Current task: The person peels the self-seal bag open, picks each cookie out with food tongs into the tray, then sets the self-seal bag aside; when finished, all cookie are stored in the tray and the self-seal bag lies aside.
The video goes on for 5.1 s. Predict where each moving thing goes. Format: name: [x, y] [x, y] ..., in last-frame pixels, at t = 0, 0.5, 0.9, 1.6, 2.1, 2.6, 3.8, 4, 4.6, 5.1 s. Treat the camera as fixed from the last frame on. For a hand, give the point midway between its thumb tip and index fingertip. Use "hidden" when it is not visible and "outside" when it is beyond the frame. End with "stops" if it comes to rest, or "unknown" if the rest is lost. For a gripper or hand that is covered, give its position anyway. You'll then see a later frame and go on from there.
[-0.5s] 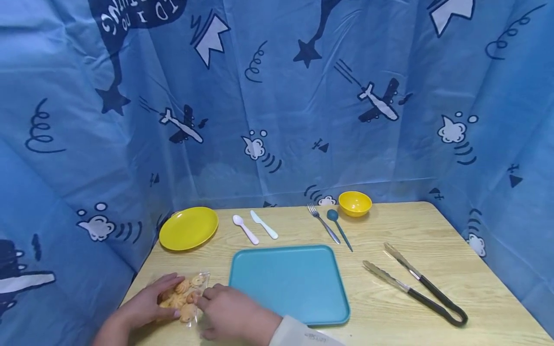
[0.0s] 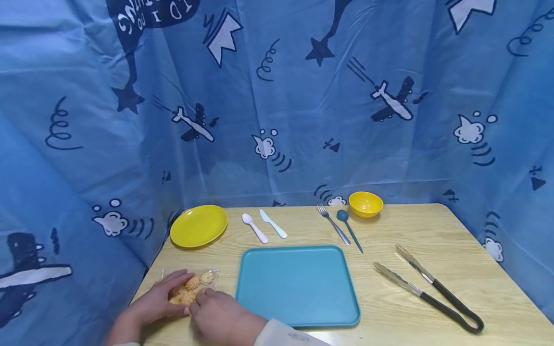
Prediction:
right hand: [201, 312] [206, 305] [215, 302] [212, 299] [207, 294] [220, 288] [213, 279] [221, 277] [217, 282] [218, 296]

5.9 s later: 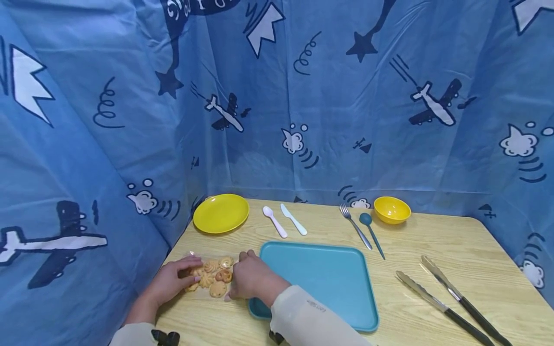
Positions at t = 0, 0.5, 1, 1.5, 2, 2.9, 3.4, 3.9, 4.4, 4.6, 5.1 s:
left hand: [207, 264] [205, 262] [199, 262] [201, 261] [199, 263] [199, 263] [197, 257] [198, 254] stops
right hand: [236, 285] [236, 284] [236, 284] [237, 284] [237, 284] [236, 284] [236, 283] [242, 264] [320, 258] [357, 261] [425, 266]

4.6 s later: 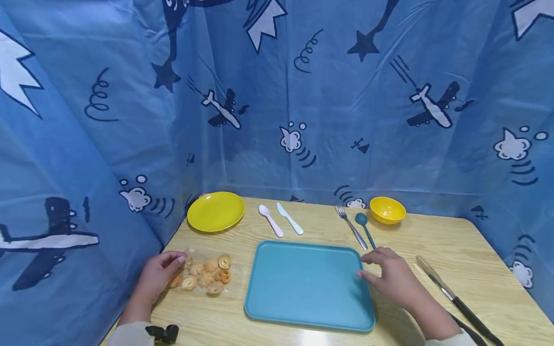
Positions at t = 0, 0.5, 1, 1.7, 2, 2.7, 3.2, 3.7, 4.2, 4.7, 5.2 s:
metal tongs with black handles: [452, 301] [452, 301] [449, 303] [448, 292] [400, 274] [290, 270] [267, 262] [263, 262] [263, 263] [292, 259] [310, 262]
ring-shaped cookie: [224, 261] [224, 261] [224, 261] [224, 261] [224, 261] [224, 261] [224, 261] [227, 260] [227, 261] [252, 252] [278, 259]
right hand: [354, 261] [421, 266] [445, 291] [438, 284] [394, 269] [285, 268] [264, 261] [258, 260] [259, 260] [285, 257] [304, 259]

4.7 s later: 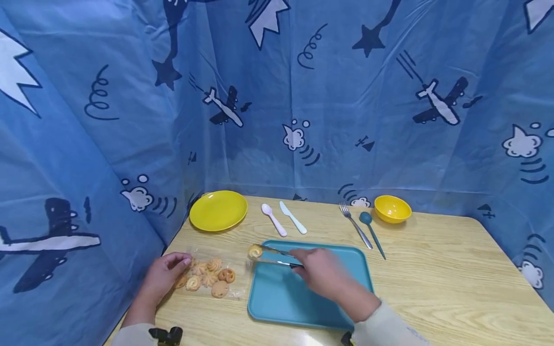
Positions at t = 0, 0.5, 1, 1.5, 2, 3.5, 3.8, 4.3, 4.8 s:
metal tongs with black handles: [296, 259] [314, 262] [315, 264] [297, 264] [271, 272] [338, 267] [338, 268] [315, 270] [271, 273]
ring-shaped cookie: [255, 252] [281, 259] [280, 258] [275, 258] stops
brown pretzel-shaped cookie: [227, 276] [227, 276] [227, 276] [227, 276] [227, 276] [297, 260] stops
right hand: [289, 257] [308, 259] [310, 262] [292, 261] [266, 269] [331, 264] [332, 265] [310, 267] [268, 270]

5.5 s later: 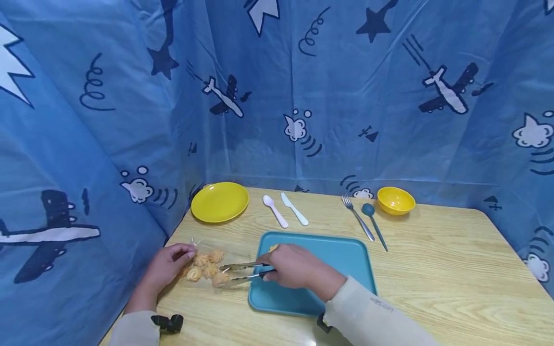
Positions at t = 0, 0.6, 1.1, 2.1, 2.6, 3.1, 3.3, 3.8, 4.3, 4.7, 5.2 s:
metal tongs with black handles: [264, 270] [284, 261] [356, 260] [266, 264] [257, 256] [256, 255] [264, 257] [305, 260] [375, 268] [378, 272] [298, 264]
flat round cookie: [221, 279] [240, 265] [310, 252] [316, 256] stops
swirl-ridged cookie: [216, 256] [216, 256] [216, 256] [216, 256] [216, 256] [218, 254] [224, 255] [262, 252] [332, 252] [336, 258] [336, 258]
right hand: [260, 266] [279, 257] [349, 257] [264, 260] [254, 253] [253, 252] [259, 253] [300, 256] [369, 264] [371, 267] [294, 261]

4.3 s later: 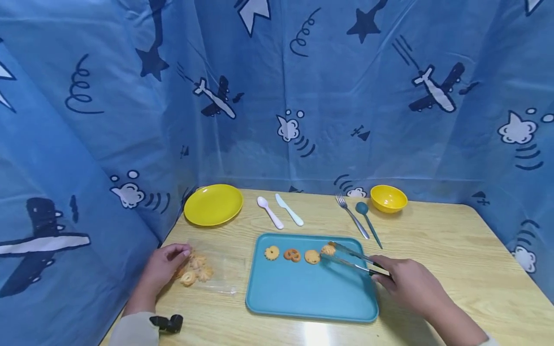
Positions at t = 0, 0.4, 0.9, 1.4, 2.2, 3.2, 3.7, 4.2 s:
metal tongs with black handles: [370, 265] [374, 269] [294, 264] [252, 266] [258, 264] [330, 257] [394, 265] [379, 265]
flower-shaped cookie: [204, 273] [204, 273] [204, 273] [204, 273] [220, 268] [288, 250] [349, 253] [349, 258]
right hand: [365, 262] [366, 265] [291, 262] [249, 263] [256, 260] [324, 253] [387, 263] [371, 263]

